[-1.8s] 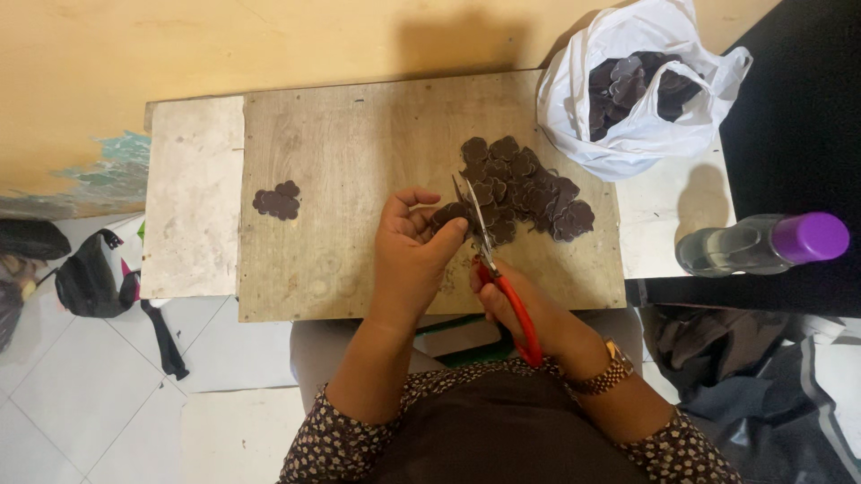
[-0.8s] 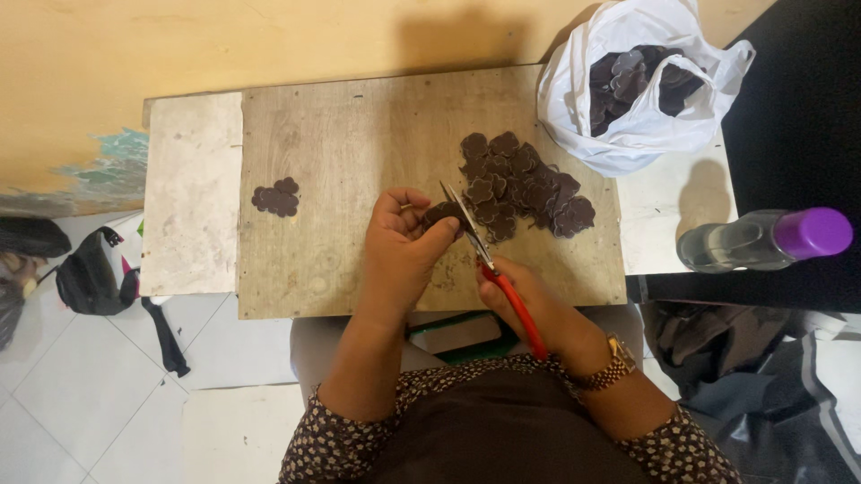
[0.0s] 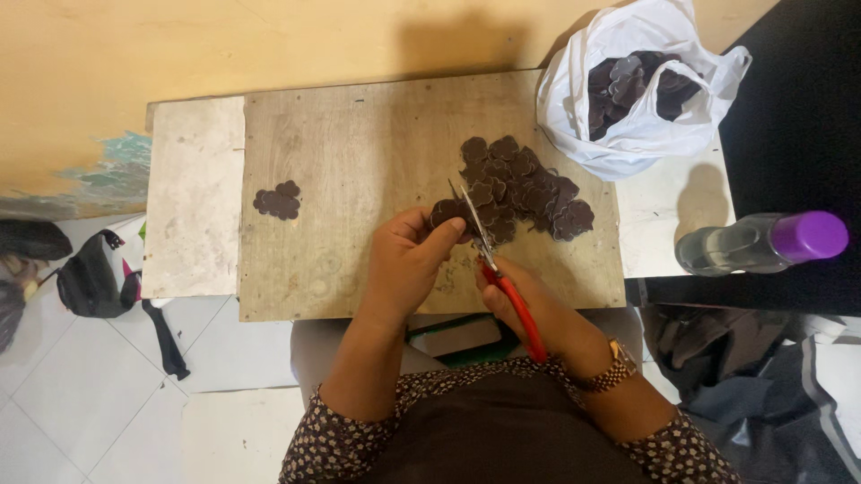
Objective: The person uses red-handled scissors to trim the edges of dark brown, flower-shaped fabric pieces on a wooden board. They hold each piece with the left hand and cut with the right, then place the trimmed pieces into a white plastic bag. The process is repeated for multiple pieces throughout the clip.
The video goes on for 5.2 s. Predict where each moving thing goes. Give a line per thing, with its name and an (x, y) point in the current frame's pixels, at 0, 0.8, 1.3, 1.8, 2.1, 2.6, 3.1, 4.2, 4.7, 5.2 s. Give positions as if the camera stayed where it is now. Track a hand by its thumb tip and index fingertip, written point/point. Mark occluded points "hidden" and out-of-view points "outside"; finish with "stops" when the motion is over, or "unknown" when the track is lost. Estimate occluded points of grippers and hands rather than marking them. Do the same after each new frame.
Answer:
left hand: (456, 222)/(460, 222) (452, 224)/(457, 224) (451, 228)/(453, 228) (450, 236)/(454, 236) (450, 236)/(452, 236) (457, 229)/(468, 228) (455, 220)/(462, 215) (443, 216)/(447, 209) (451, 223)/(453, 217) (461, 223)/(462, 217)
right hand: (484, 292)/(485, 294) (485, 288)/(491, 298) (482, 296)/(489, 301) (482, 299)/(489, 308) (483, 299)/(488, 308) (482, 287)/(484, 293) (478, 279)/(482, 286) (477, 287)/(483, 290) (484, 289)/(478, 288) (485, 294)/(467, 277)

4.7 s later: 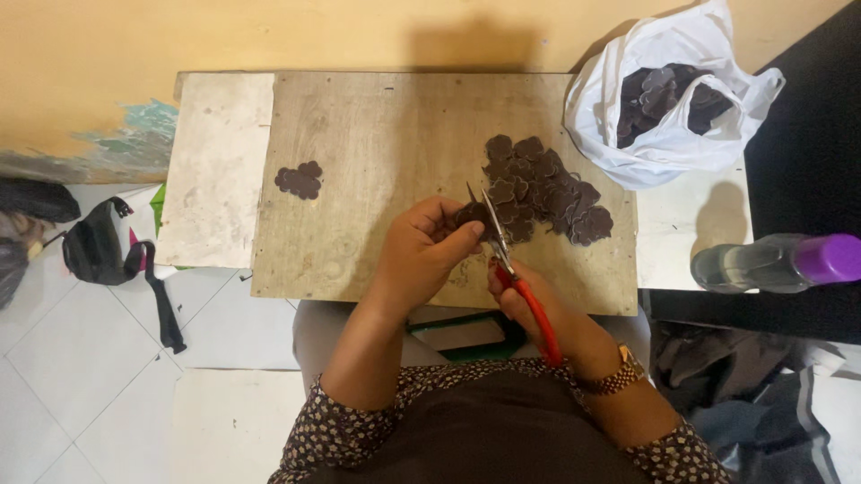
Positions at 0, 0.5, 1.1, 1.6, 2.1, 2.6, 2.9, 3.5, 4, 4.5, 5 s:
dark brown flower-shaped fabric piece: (472, 219) (482, 221) (484, 220) (484, 217) (485, 218) (483, 225) (489, 235) (490, 239) (485, 238) (487, 232) (485, 228)
left hand: (476, 227)/(478, 222) (485, 228)/(487, 222) (485, 226)/(490, 225) (485, 222)/(490, 222) (487, 224)/(488, 223) (483, 226)/(483, 218) (492, 235)/(495, 228) (486, 233)/(487, 229) (483, 230)/(486, 225) (484, 223)/(487, 223) (484, 218)/(485, 217)
right hand: (505, 296)/(494, 295) (505, 301)/(485, 283) (521, 304)/(493, 296) (517, 306)/(493, 290) (513, 299)/(493, 280) (511, 298)/(497, 291) (516, 303)/(493, 293) (521, 302)/(500, 301) (510, 291)/(503, 300) (501, 283)/(498, 295) (502, 280)/(500, 294)

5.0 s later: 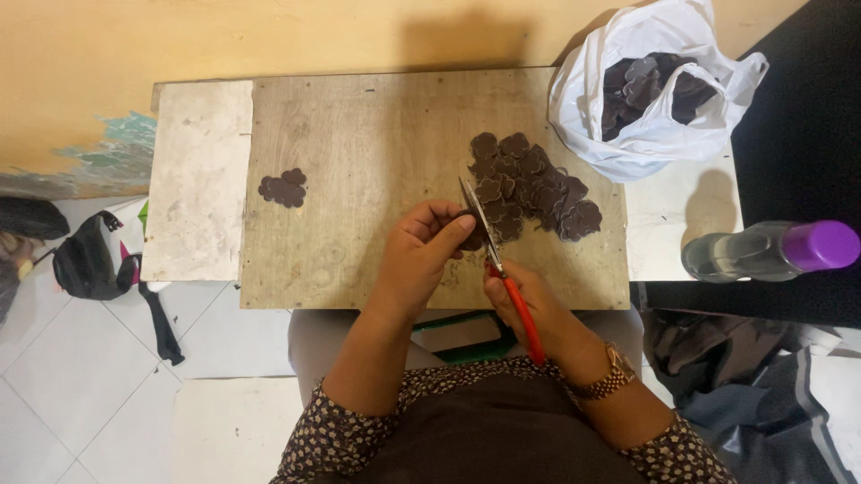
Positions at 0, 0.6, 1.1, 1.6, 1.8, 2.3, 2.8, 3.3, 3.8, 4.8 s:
dark brown flower-shaped fabric piece: (468, 230) (458, 235) (467, 239) (464, 237) (463, 237) (463, 232) (464, 235) (460, 225) (456, 218) (448, 216)
left hand: (466, 220)/(467, 219) (458, 224)/(460, 222) (464, 227)/(467, 227) (463, 224)/(466, 224) (457, 226)/(463, 222) (461, 225)/(465, 219) (464, 227)/(467, 222) (465, 223)/(457, 205) (464, 217)/(445, 196) (455, 221)/(442, 202)

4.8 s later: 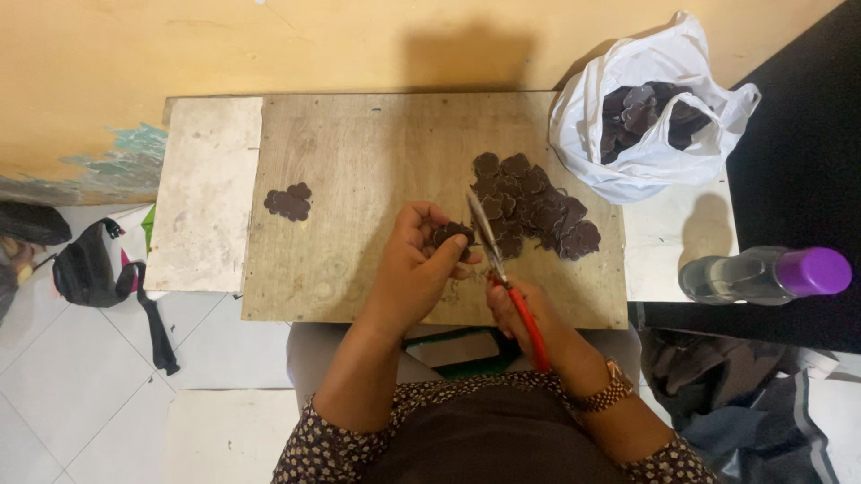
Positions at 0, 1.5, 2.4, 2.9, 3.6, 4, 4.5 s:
red-handled scissors: (503, 278) (496, 286) (498, 284) (495, 291) (500, 284) (495, 294) (496, 294)
left hand: (459, 241)/(447, 223) (466, 241)/(449, 201) (468, 237)/(447, 210) (459, 246)/(442, 218) (467, 238)/(444, 199) (461, 252)/(441, 205) (459, 251)/(437, 205)
right hand: (495, 290)/(493, 313) (486, 309)/(482, 309) (491, 301)/(490, 312) (487, 306)/(492, 317) (494, 300)/(496, 314) (491, 312)/(493, 324) (492, 312)/(497, 324)

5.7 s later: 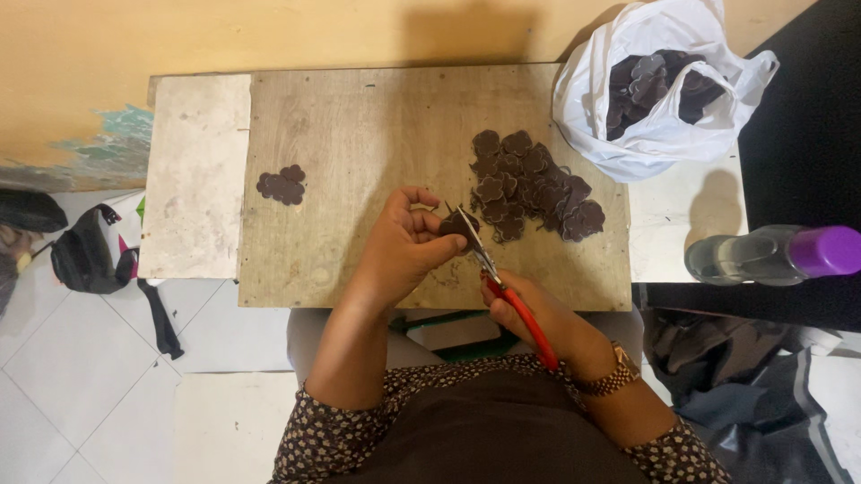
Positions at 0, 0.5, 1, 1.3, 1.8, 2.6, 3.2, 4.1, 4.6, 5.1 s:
red-handled scissors: (495, 281) (495, 283) (497, 281) (498, 281) (510, 280) stops
dark brown flower-shaped fabric piece: (456, 227) (461, 228) (461, 225) (467, 227) (478, 223) (473, 223) (475, 223) (472, 223) (471, 227) (481, 232)
left hand: (458, 239)/(438, 202) (463, 238)/(442, 207) (463, 235)/(442, 207) (468, 238)/(450, 208) (476, 229)/(470, 210) (477, 232)/(470, 217) (481, 231)/(470, 212) (475, 233)/(464, 210) (478, 238)/(457, 212) (487, 239)/(483, 224)
right hand: (492, 306)/(498, 311) (491, 311)/(484, 307) (494, 307)/(490, 306) (502, 313)/(482, 305) (507, 311)/(489, 297) (508, 306)/(504, 300) (507, 304)/(501, 293) (513, 314)/(502, 297) (506, 317)/(502, 298) (516, 315)/(490, 284)

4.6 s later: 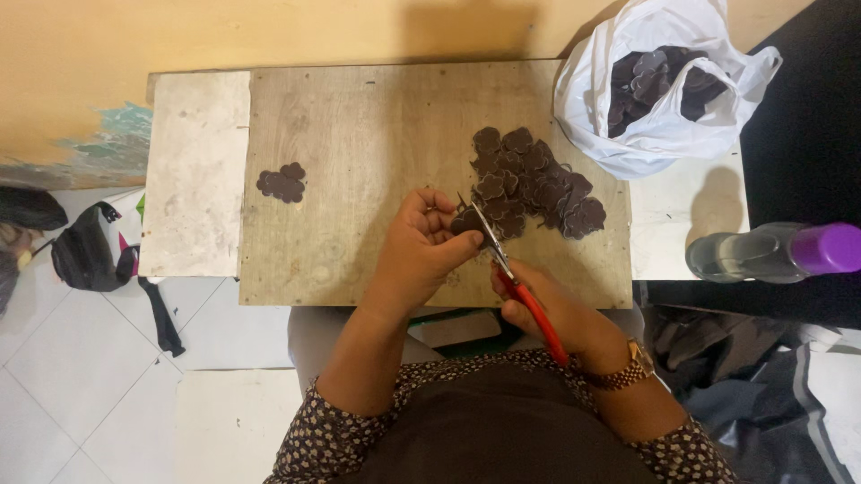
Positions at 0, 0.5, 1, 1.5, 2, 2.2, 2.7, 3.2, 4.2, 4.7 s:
dark brown flower-shaped fabric piece: (468, 225) (478, 229) (479, 230) (481, 231) (471, 229) (467, 233) (464, 231) (484, 240) stops
left hand: (475, 236)/(454, 209) (484, 236)/(480, 221) (483, 236)/(484, 226) (486, 235)/(487, 228) (475, 237)/(457, 209) (472, 244)/(450, 211) (467, 241)/(444, 215) (489, 244)/(485, 241) (482, 239)/(482, 228) (483, 237)/(481, 232)
right hand: (503, 315)/(499, 296) (512, 312)/(487, 281) (514, 309)/(497, 294) (512, 308)/(496, 289) (505, 317)/(491, 292) (502, 318)/(496, 303) (504, 316)/(502, 308) (511, 310)/(483, 286) (506, 305)/(495, 291) (514, 304)/(495, 297)

